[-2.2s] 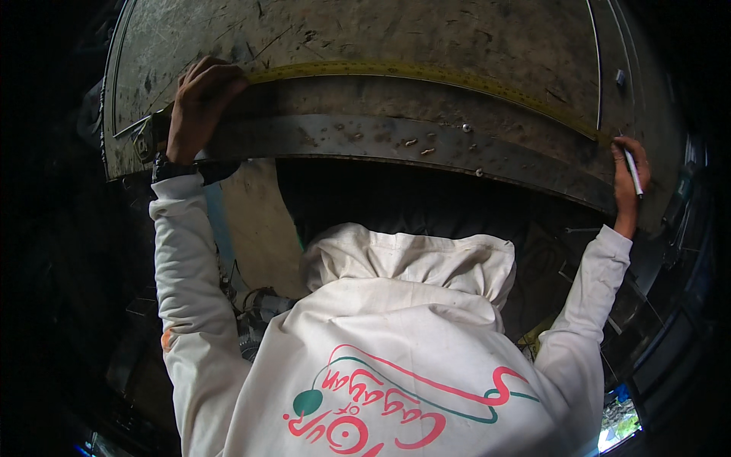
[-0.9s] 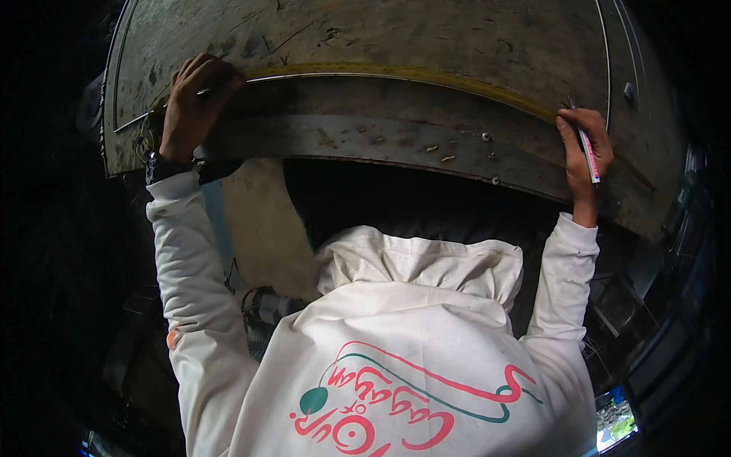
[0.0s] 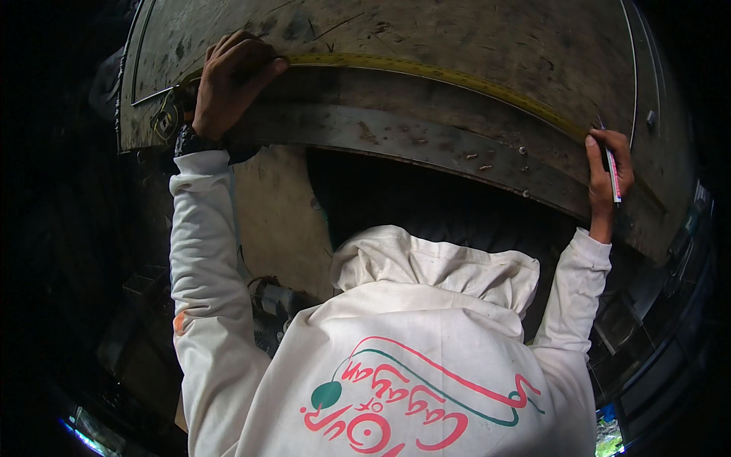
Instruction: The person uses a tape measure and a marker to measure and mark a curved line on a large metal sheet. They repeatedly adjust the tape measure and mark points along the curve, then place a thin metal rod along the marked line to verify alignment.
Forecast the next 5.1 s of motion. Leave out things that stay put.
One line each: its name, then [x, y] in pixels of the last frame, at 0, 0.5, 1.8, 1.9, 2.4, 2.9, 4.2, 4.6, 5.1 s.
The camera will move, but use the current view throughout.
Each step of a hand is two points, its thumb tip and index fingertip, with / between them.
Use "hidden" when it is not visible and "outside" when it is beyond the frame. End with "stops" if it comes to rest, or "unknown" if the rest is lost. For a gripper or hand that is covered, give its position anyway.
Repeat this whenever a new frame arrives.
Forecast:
yellow tape measure: [436, 73] [434, 71] [436, 73] [435, 72] [439, 72] [440, 72] [456, 78] stops

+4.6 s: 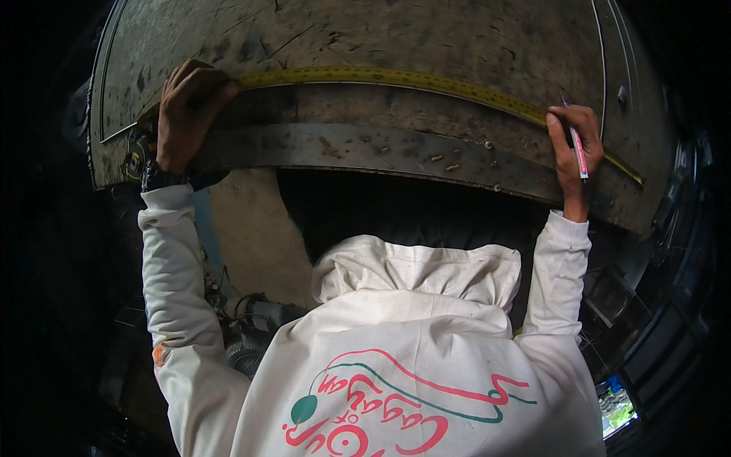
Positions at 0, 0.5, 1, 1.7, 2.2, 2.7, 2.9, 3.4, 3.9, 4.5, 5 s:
yellow tape measure: [397, 78] [397, 78] [396, 79] [390, 81] [386, 84] stops
long nib marker: [577, 145] [578, 147] [579, 166] [515, 142] [542, 149] [596, 161] [579, 157] [510, 140] [532, 147] [529, 146] [502, 142]
left hand: [232, 88]/[225, 81] [231, 91]/[225, 84] [230, 91]/[222, 83] [224, 91]/[217, 85] [218, 95]/[211, 89] [209, 95]/[204, 91] [214, 96]/[209, 90] stops
right hand: [551, 117]/[554, 112] [552, 118]/[556, 111] [552, 134]/[556, 114] [484, 125]/[490, 113] [513, 129]/[519, 119] [582, 142]/[583, 132] [557, 139]/[560, 127] [479, 125]/[484, 117] [500, 129]/[503, 122] [496, 130]/[501, 123] [467, 128]/[471, 120]

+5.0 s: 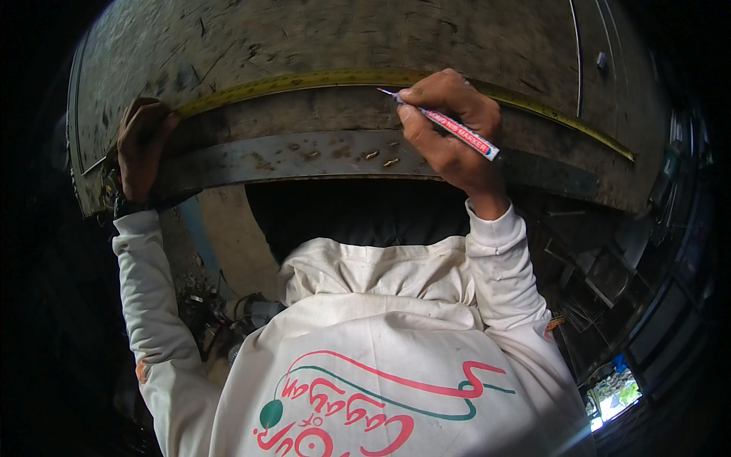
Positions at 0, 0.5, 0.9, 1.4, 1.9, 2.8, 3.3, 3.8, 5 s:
yellow tape measure: [332, 78] [333, 77] [333, 76] [330, 78] [329, 79] [329, 78] [322, 79] [319, 80] [315, 79]
long nib marker: [448, 123] [443, 122] [441, 126] [487, 123] [480, 124] [480, 125] [540, 122] [505, 130] [540, 132]
right hand: [405, 113]/[408, 104] [402, 109]/[406, 100] [402, 110]/[406, 101] [447, 105]/[451, 95] [440, 107]/[444, 99] [443, 109]/[447, 100] [514, 100]/[518, 85] [468, 114]/[474, 105] [513, 115]/[515, 103]

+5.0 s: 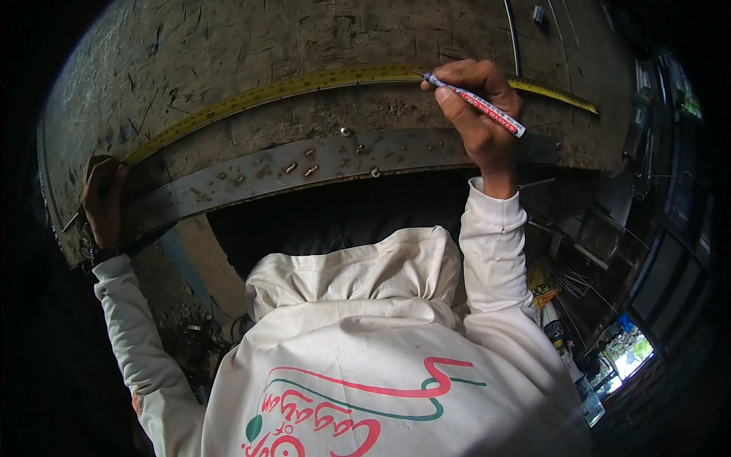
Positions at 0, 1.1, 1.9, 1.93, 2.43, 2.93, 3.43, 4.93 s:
yellow tape measure: [254, 97] [248, 99] [244, 105] [244, 105] [235, 103] [237, 104] [237, 103] [229, 106]
long nib marker: [475, 103] [467, 107] [496, 107] [496, 107] [487, 106] [492, 109] [488, 109] [514, 110]
right hand: [441, 92]/[440, 78] [430, 98]/[430, 88] [461, 97]/[461, 84] [462, 96]/[461, 83] [453, 95]/[454, 88] [458, 99]/[458, 90] [452, 100]/[455, 91] [486, 98]/[485, 91]

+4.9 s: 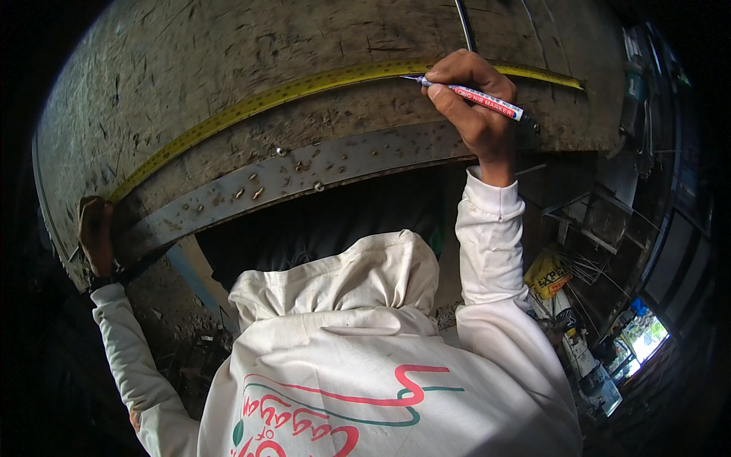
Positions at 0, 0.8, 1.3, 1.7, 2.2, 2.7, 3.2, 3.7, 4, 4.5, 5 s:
long nib marker: [471, 97] [521, 94] [519, 91] [536, 88] [535, 91] [530, 93] [515, 95] [497, 102] [497, 101] [496, 100] [530, 99]
right hand: [436, 88]/[435, 81] [492, 81]/[490, 66] [494, 79]/[484, 69] [517, 74]/[505, 64] [512, 75]/[502, 66] [507, 78]/[498, 68] [486, 82]/[478, 71] [462, 88]/[461, 82] [462, 86]/[460, 80] [459, 85]/[458, 79] [501, 81]/[499, 73]

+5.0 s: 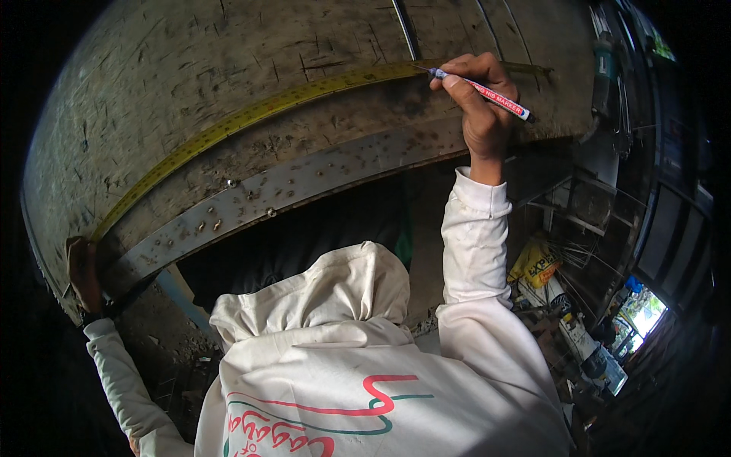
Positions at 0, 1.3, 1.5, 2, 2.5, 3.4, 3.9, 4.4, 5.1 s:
yellow tape measure: [175, 160] [173, 159] [173, 159] [174, 158] [174, 159] [173, 159] [181, 160] [196, 159] [173, 169]
long nib marker: [482, 94] [472, 95] [472, 95] [470, 97] [466, 96] [465, 97] [472, 95] [494, 98] [476, 79]
right hand: [448, 79]/[446, 71] [436, 85]/[434, 78] [437, 86]/[435, 79] [436, 87]/[433, 81] [433, 88]/[430, 81] [431, 89]/[427, 81] [441, 85]/[439, 78] [470, 87]/[469, 76] [438, 71]/[445, 60]

